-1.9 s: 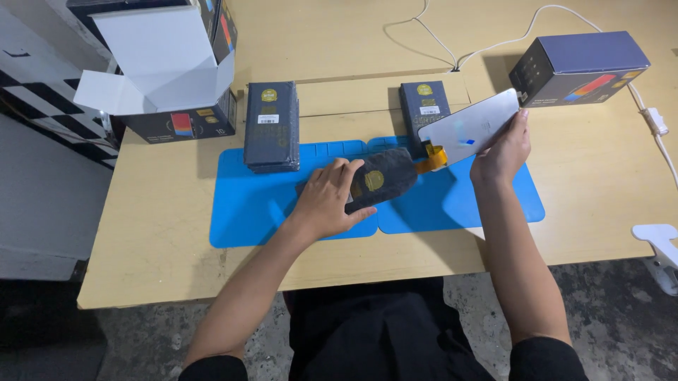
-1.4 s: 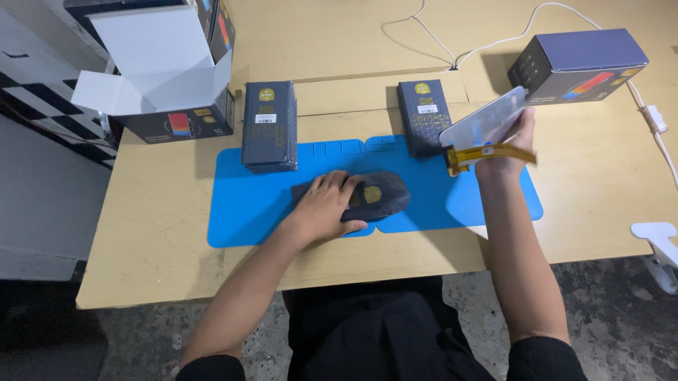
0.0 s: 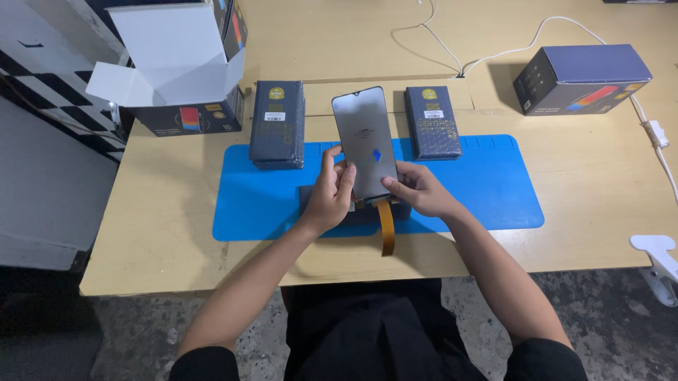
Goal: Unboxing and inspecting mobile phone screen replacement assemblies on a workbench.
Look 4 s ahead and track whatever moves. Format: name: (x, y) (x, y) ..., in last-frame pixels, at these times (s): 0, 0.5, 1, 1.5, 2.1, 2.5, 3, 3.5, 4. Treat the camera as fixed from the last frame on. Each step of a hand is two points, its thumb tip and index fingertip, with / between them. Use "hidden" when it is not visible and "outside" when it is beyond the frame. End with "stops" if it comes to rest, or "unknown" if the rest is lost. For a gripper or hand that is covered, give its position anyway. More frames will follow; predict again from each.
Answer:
phone screen assembly with orange flex cable: (366, 145) (377, 135) (375, 136) (378, 136) (374, 139) (374, 140) (376, 140) (378, 136) (395, 112)
left hand: (351, 168)/(353, 149) (380, 185)/(373, 178) (378, 181)/(376, 202) (378, 182)/(379, 204) (383, 183)/(380, 194) (385, 189)/(385, 181) (381, 193)/(380, 178) (384, 196)/(384, 185) (385, 194)/(387, 187)
right hand: (378, 179)/(376, 190) (380, 183)/(378, 186) (381, 171)/(372, 168) (387, 173)/(374, 166) (382, 174)/(368, 169) (379, 177)/(368, 173) (378, 181)/(367, 170) (381, 176)/(372, 174) (397, 147)/(385, 148)

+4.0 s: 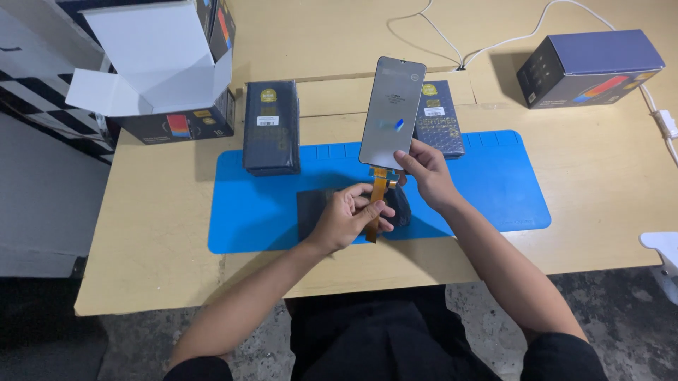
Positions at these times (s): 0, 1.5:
phone screen assembly with orange flex cable: (393, 114) (373, 105)
left hand: (385, 201)/(387, 193) (398, 229)/(402, 211)

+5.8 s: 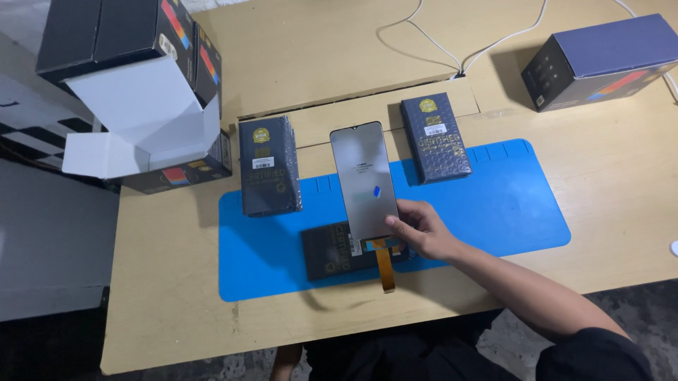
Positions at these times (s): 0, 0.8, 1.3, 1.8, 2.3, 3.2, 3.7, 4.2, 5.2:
phone screen assembly with orange flex cable: (364, 181) (371, 165) (387, 153) (375, 157) (370, 161) (350, 180) (357, 181) (356, 182) (348, 209)
left hand: outside/(300, 369) (380, 238)/(365, 223) (396, 263)/(392, 241) (403, 300)/(404, 288) (395, 299)/(395, 285) (375, 246)/(378, 242) (374, 242)/(379, 232) (373, 245)/(377, 234) (377, 257)/(372, 247)
right hand: (384, 220)/(386, 235) (389, 206)/(381, 207) (402, 193)/(388, 189) (395, 193)/(391, 202) (389, 197)/(385, 205) (379, 214)/(371, 230) (385, 217)/(365, 223) (384, 224)/(366, 233) (375, 236)/(371, 257)

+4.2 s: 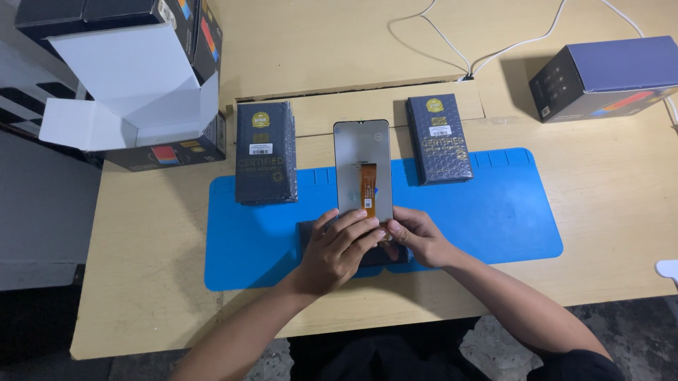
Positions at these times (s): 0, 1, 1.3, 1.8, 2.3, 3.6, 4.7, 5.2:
phone screen assembly with orange flex cable: (363, 177) (354, 204) (358, 196) (357, 189) (351, 194) (364, 215) (348, 210) (355, 214)
left hand: (376, 242)/(381, 232) (379, 256)/(375, 245) (378, 252)/(377, 241) (345, 227)/(327, 185) (346, 236)/(352, 216) (373, 248)/(364, 224) (339, 224)/(346, 217) (357, 236)/(361, 220)
right hand: (388, 223)/(369, 230) (380, 234)/(373, 254) (382, 232)/(372, 244) (384, 230)/(371, 245) (379, 234)/(373, 246) (370, 241)/(367, 235) (372, 272)/(353, 230) (363, 247)/(365, 217)

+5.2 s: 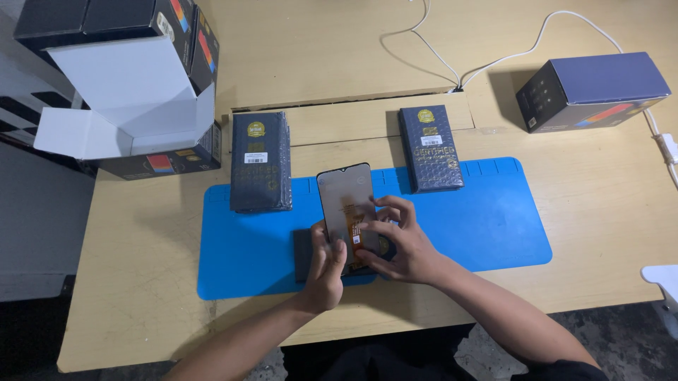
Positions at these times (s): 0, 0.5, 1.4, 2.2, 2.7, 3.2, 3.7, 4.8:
phone screen assembly with orange flex cable: (350, 218) (353, 219) (349, 223) (360, 243) (380, 279) (377, 270) (363, 242) (355, 229)
left hand: (351, 239)/(355, 224) (341, 234)/(344, 219) (368, 239)/(345, 229) (371, 243)/(365, 238) (380, 286)/(396, 267) (378, 276)/(391, 265) (366, 241)/(379, 240) (355, 235)/(365, 228)
right hand: (358, 252)/(359, 222) (361, 251)/(354, 213) (357, 259)/(350, 222) (367, 282)/(357, 222) (394, 229)/(389, 191) (381, 237)/(379, 192) (374, 304)/(353, 210) (367, 309)/(354, 217)

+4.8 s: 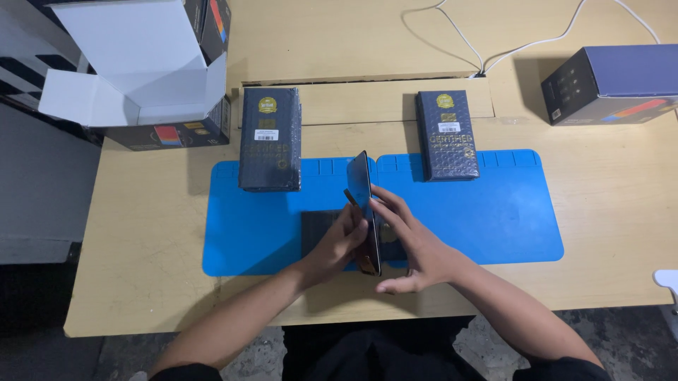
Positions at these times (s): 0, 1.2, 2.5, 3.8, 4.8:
phone screen assembly with orange flex cable: (366, 213) (373, 202) (352, 228) (371, 204) (377, 198)
left hand: (365, 218)/(375, 213) (373, 237)/(367, 187) (330, 219)/(330, 202) (386, 272)/(377, 202) (393, 262)/(390, 205)
right hand: (374, 294)/(366, 200) (367, 264)/(371, 182) (357, 293)/(348, 203) (373, 246)/(371, 183) (386, 224)/(368, 185)

